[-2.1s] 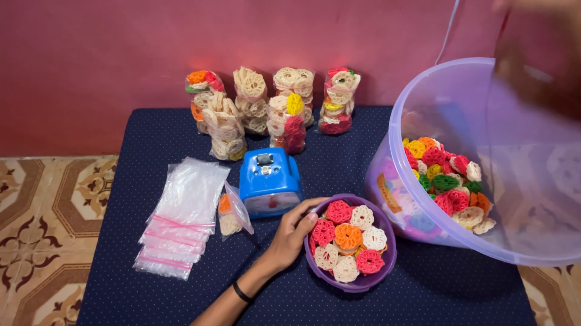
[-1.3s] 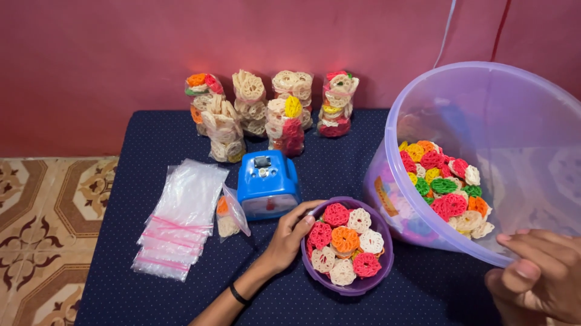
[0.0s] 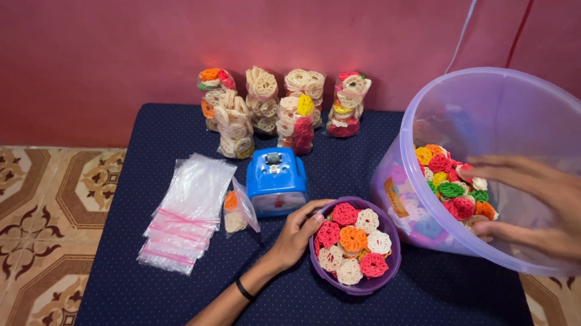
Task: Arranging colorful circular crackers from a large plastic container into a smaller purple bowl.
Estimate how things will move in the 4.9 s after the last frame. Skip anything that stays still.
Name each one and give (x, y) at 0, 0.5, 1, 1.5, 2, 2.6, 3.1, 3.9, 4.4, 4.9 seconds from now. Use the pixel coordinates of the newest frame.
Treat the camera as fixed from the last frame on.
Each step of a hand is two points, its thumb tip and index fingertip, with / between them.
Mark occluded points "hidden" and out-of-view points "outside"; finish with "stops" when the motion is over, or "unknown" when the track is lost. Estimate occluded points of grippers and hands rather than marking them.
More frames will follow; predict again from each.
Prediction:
handful of red, yellow and green crackers: hidden hidden hidden (469, 173) (545, 191) (529, 187) (529, 185) (543, 185) (544, 187) (544, 192)
right hand: (481, 235)/(464, 166) (425, 224)/(406, 206) (429, 194)/(410, 179) (464, 197)/(448, 173) (513, 202)/(530, 169) (508, 198)/(516, 158) (510, 189)/(510, 155) (499, 182)/(512, 162) (498, 180)/(516, 159) (497, 185)/(519, 160)

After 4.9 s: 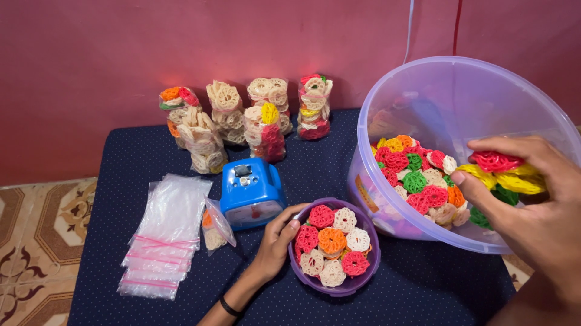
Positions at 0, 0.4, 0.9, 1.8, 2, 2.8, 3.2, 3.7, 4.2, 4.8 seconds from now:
yellow round cracker: hidden hidden hidden hidden hidden hidden hidden (495, 189) (488, 196) (505, 176)
handful of red, yellow and green crackers: (501, 175) (501, 175) (506, 183) (486, 200) (487, 196) (487, 203) (485, 197) (492, 197) (497, 201) (515, 187)
right hand: (458, 172)/(475, 146) (456, 173)/(474, 149) (449, 175)/(470, 161) (431, 213)/(446, 184) (434, 210)/(451, 175) (433, 217)/(447, 190) (432, 215)/(449, 171) (439, 204)/(448, 154) (436, 210)/(452, 183) (467, 174)/(467, 162)

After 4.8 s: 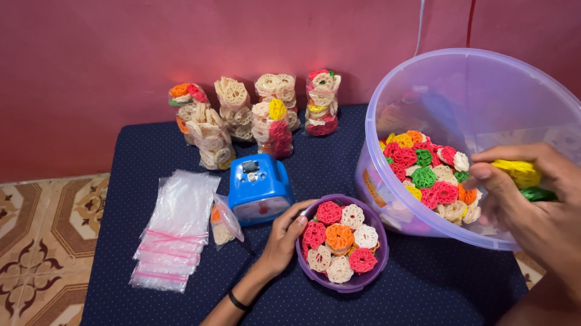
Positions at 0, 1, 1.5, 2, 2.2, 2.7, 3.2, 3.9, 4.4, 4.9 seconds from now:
yellow round cracker: (517, 172) (495, 172) (522, 165) (392, 231) (347, 254) (339, 269) stops
handful of red, yellow and green crackers: (527, 184) (513, 192) hidden hidden hidden hidden hidden hidden hidden hidden
right hand: (477, 170)/(477, 158) (462, 178)/(470, 159) (519, 160)/(495, 150) unknown

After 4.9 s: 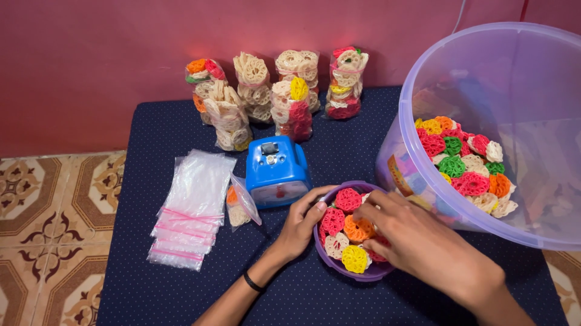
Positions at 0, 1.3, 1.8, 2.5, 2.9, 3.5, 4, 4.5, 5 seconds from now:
right hand: (368, 244)/(356, 222) (358, 248)/(359, 236) (376, 253)/(355, 254) (416, 251)/(385, 256) (373, 259)/(374, 254) (371, 263)/(361, 250) outside/(414, 307) (526, 181)/(499, 105) (444, 163)/(426, 138)

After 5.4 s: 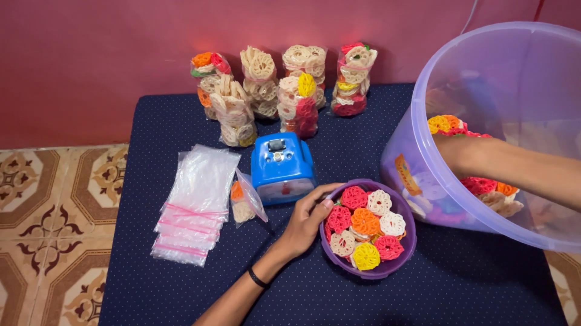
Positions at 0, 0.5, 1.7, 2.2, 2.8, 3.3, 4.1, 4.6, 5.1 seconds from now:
handful of mostly red and yellow crackers: hidden (456, 156) outside outside (575, 160) outside outside (579, 157) (569, 148)
right hand: (449, 175)/(430, 163) (464, 183)/(442, 170) (543, 165)/(562, 149) (554, 168)/outside (547, 178)/(571, 154) (521, 185)/(557, 200) outside/(558, 163) (543, 160)/(561, 141) (543, 154)/(527, 160)

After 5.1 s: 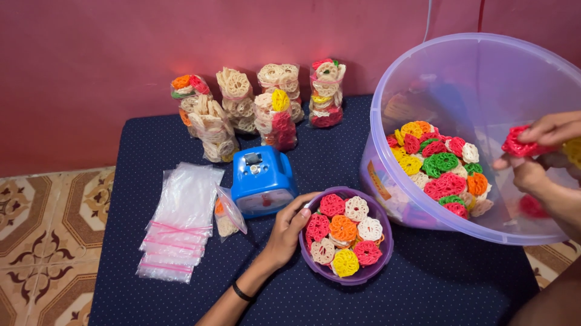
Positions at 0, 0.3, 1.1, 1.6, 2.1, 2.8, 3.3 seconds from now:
handful of mostly red and yellow crackers: (537, 145) (537, 151) (535, 160) (531, 152) hidden hidden hidden
right hand: (514, 153)/(501, 159) (513, 146)/(523, 136) (509, 148)/(498, 149) (495, 148)/(489, 136) (445, 197)/(424, 174) (419, 201)/(384, 172) (436, 207)/(408, 187)

